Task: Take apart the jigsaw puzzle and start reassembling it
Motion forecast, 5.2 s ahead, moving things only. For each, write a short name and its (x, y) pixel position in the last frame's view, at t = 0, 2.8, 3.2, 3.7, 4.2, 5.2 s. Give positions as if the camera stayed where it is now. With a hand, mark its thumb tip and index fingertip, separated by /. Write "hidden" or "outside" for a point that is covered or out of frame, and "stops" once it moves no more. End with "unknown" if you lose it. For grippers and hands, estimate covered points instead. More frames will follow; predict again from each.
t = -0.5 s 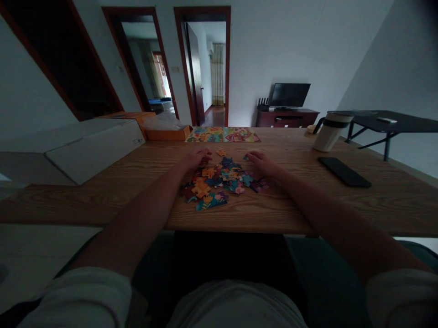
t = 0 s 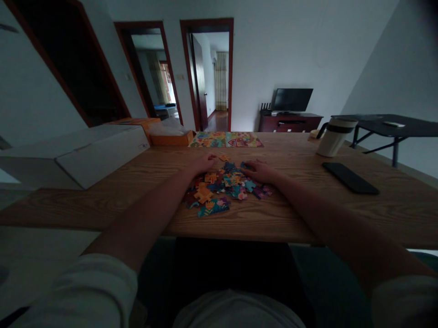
right hand: (242, 170)/(242, 165) (257, 159)/(256, 159) (257, 160)/(255, 160) (252, 161)/(249, 165) (246, 160)/(245, 166) (244, 162)/(239, 160)

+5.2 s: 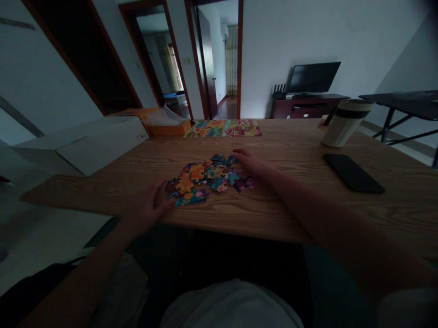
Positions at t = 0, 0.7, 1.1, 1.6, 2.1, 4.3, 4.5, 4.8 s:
pile of colorful jigsaw pieces: (205, 178) (218, 172) (215, 166) (197, 173) (181, 179) (157, 172) stops
left hand: (173, 198)/(167, 181) (223, 184)/(219, 164) (269, 186)/(261, 160) unknown
right hand: (234, 152)/(230, 151) (229, 180)/(227, 169) (269, 143)/(268, 137) (265, 151)/(263, 147) (261, 154)/(259, 151) (258, 160)/(256, 162) stops

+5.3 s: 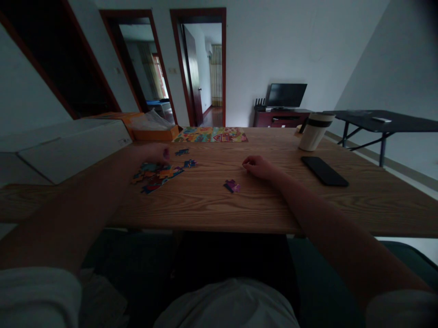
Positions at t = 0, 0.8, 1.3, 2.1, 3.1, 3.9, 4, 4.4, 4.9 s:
dark blue jigsaw piece: (190, 164) (189, 163) (189, 163) (218, 169) (246, 173) (237, 175) stops
pink-purple jigsaw piece: (166, 153) (230, 166) (235, 168) stops
left hand: (168, 164)/(167, 160) (232, 165)/(241, 159) (194, 156)/(191, 152) (224, 163)/(224, 158) (232, 172)/(234, 170) (240, 183)/(236, 173) (238, 182)/(236, 174) (233, 181)/(232, 174) (233, 179)/(232, 173)
right hand: (244, 166)/(242, 168) (239, 196)/(226, 193) (246, 170)/(244, 171) (244, 169)/(243, 170) (242, 167)/(242, 166) (237, 170)/(243, 171) (236, 170)/(242, 171) (240, 175)/(237, 171) (242, 177)/(238, 173)

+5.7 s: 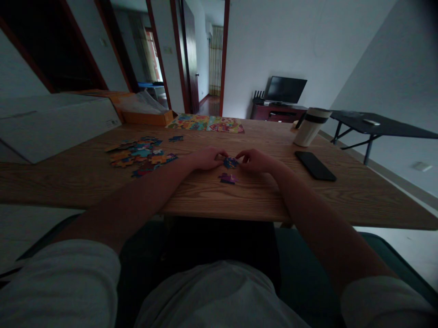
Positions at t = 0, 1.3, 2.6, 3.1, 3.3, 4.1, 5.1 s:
dark blue jigsaw piece: (229, 163) (221, 162) (222, 159) (223, 160) (223, 160) (219, 165) hidden
left hand: (224, 162)/(227, 158) (218, 167)/(227, 164) (226, 165)/(229, 163) (227, 167)/(231, 162) (226, 167)/(230, 163) (224, 181)/(229, 168) (225, 181)/(227, 168)

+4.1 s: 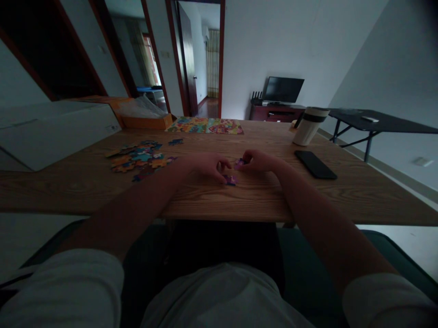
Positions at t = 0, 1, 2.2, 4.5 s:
pile of colorful jigsaw pieces: (140, 159) (140, 159) (146, 165) (139, 163)
purple jigsaw piece with dark edge: (229, 180) (231, 177) (187, 159) (187, 159)
dark blue jigsaw piece: (220, 167) hidden (200, 158) (200, 158)
left hand: (225, 183)/(229, 169) (226, 183)/(227, 170) (178, 163)/(179, 151) (133, 134)/(129, 133)

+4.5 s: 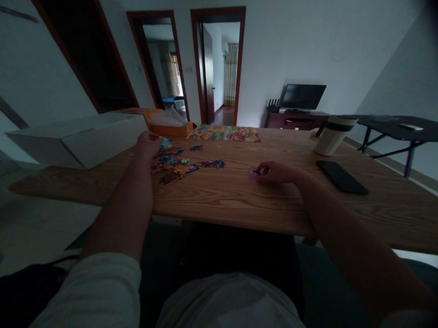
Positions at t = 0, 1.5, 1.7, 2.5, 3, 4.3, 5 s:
purple flower jigsaw piece: hidden (188, 159) (198, 161) (243, 173) stops
left hand: (161, 140)/(158, 138) (191, 164)/(191, 155) unknown
right hand: (255, 179)/(256, 175) (254, 179)/(256, 175) (254, 180)/(256, 174) (258, 180)/(255, 174) (258, 180)/(255, 174) (247, 179)/(245, 168) (252, 176)/(250, 174)

